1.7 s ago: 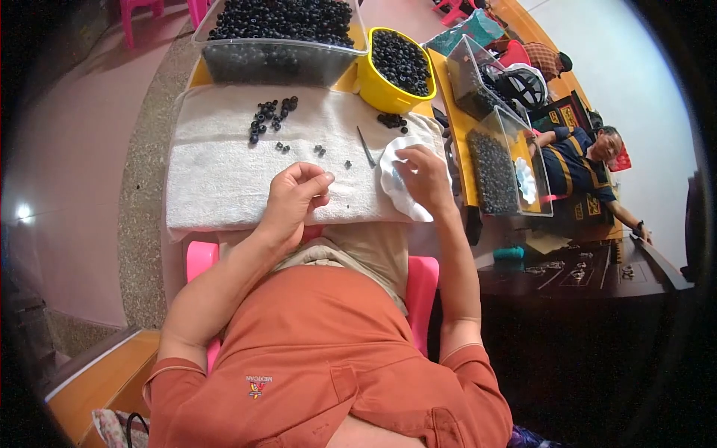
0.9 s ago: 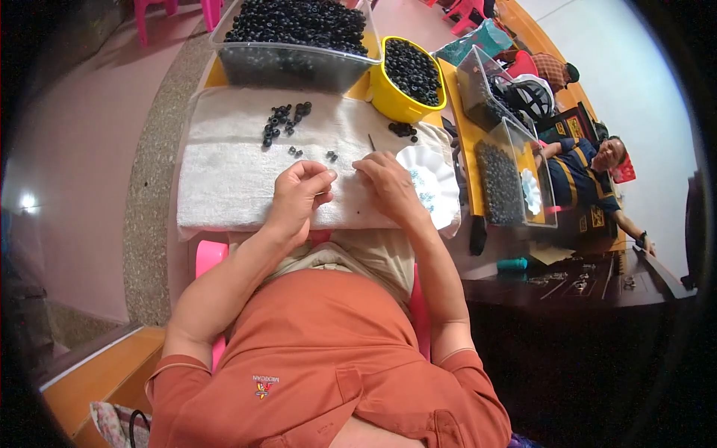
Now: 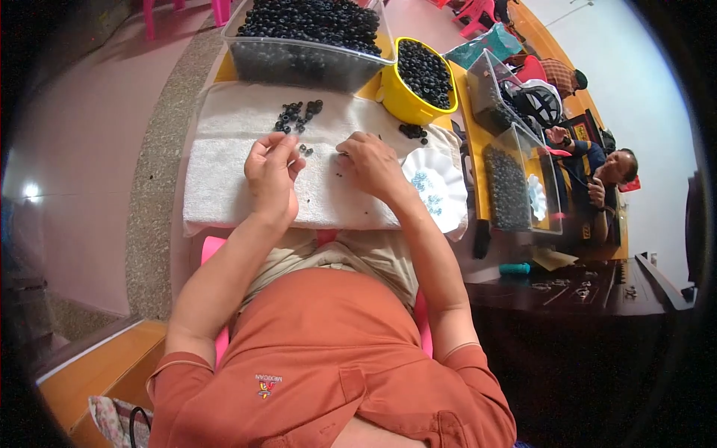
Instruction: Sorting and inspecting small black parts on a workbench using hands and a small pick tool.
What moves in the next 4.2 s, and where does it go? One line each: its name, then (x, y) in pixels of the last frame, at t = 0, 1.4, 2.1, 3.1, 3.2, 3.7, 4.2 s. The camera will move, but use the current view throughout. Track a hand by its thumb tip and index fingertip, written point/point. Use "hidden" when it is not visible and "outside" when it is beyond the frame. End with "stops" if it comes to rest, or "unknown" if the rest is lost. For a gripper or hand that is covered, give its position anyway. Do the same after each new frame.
small black ring part: hidden hidden (339, 161) (352, 179) (356, 183) (359, 193) (360, 198)
left hand: (294, 138)/(285, 138) (290, 138)/(279, 136) (331, 160)/(334, 159) (345, 176)/(347, 176) (346, 178)/(348, 179) (351, 189)/(353, 187) (354, 196)/(355, 191)
right hand: (345, 161)/(343, 151) (327, 130)/(327, 122) (344, 170)/(343, 156) (352, 191)/(360, 176) (354, 194)/(362, 178) (360, 200)/(369, 188) (407, 200)/(412, 191)

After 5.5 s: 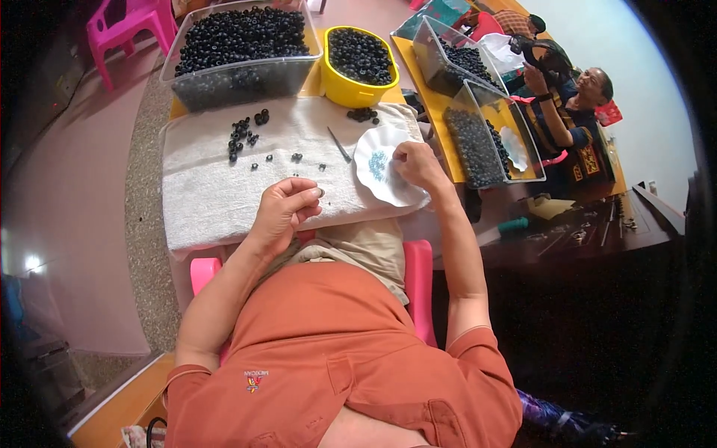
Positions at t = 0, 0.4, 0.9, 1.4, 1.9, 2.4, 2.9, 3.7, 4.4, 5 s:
left hand: (314, 190)/(314, 187) (313, 191)/(313, 187) (313, 190)/(313, 187) (313, 189)/(312, 187) (314, 189)/(312, 186) (315, 190)/(313, 188) (324, 191)/(329, 189) stops
right hand: (400, 161)/(397, 156) (399, 162)/(396, 155) (400, 160)/(399, 154) (407, 148)/(404, 144) (409, 148)/(408, 147) (398, 151)/(395, 150) (345, 179)/(340, 177) (335, 188)/(330, 184) (333, 191)/(329, 186) (336, 194)/(333, 189)

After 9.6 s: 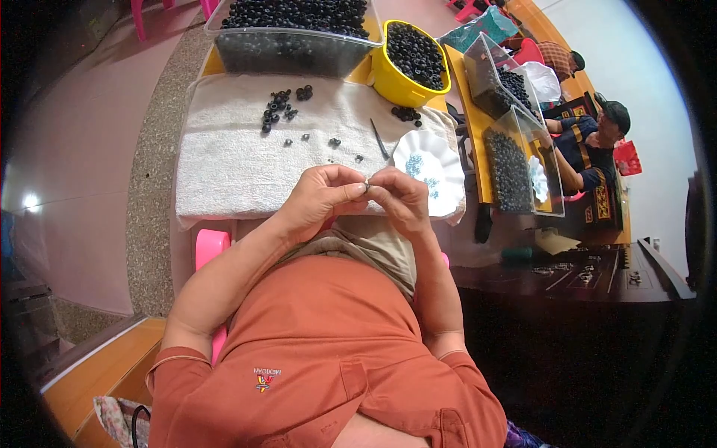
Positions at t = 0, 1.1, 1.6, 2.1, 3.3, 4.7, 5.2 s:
small black ring part: (366, 186) (364, 181) (365, 181) (376, 190) (360, 173) stops
small black plastic part: (305, 138) (305, 138) (305, 138) (305, 137) (363, 146) (367, 157) (366, 161)
left hand: (361, 184)/(364, 182) (355, 177)/(356, 174) (357, 178)/(357, 175) (367, 189)/(367, 182) (352, 171)/(349, 168) stops
right hand: (371, 189)/(370, 188) (366, 187)/(369, 179) (373, 158)/(371, 155) (316, 142)/(310, 131) (369, 146)/(363, 143) (384, 153)/(375, 152) (382, 156)/(376, 155)

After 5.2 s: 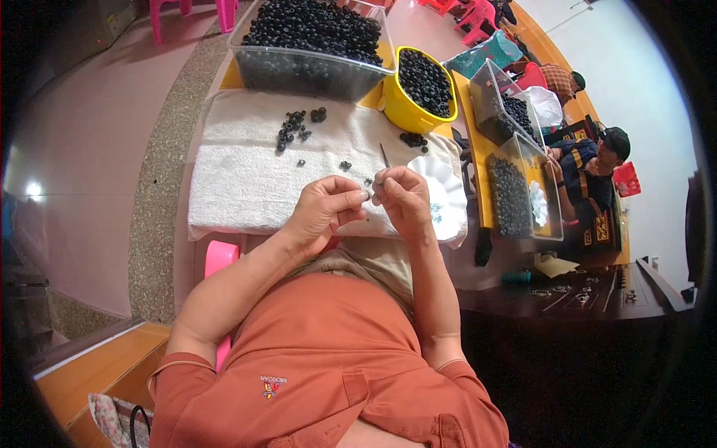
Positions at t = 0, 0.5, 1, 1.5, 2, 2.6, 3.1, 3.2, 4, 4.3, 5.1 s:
right hand: (390, 181)/(384, 179) (386, 185)/(382, 181) (380, 192)/(379, 190) (377, 197)/(377, 196) (372, 198)/(373, 195) (375, 203)/(375, 201) (375, 204)/(376, 202) (375, 203)/(376, 203) (370, 188)/(365, 186) stops

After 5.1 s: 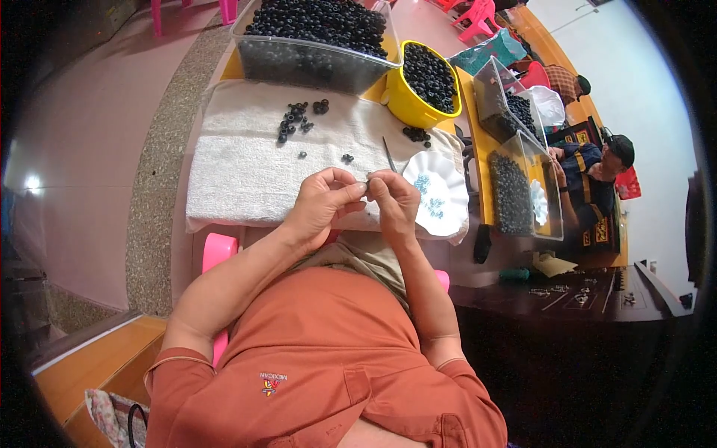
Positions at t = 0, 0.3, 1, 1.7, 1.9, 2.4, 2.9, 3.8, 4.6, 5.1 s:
small black ring part: (366, 187) (367, 189) (366, 189) (368, 188) (366, 189) (368, 188) (367, 188) (369, 196) (371, 201) (372, 202)
left hand: (359, 185)/(354, 183) (360, 186)/(355, 184) (360, 185)/(355, 183) (362, 185)/(356, 184) (362, 184)/(356, 184) (363, 185)/(356, 184) (361, 184)/(354, 183) (364, 193)/(361, 189) (368, 202)/(362, 195) (368, 200)/(361, 196)
right hand: (372, 181)/(367, 181) (376, 180)/(368, 180) (375, 184)/(367, 181) (383, 181)/(374, 179) (385, 179)/(376, 176) (383, 179)/(375, 176) (380, 182)/(376, 178) (381, 186)/(376, 183) (379, 195)/(377, 193) (380, 198)/(380, 192)

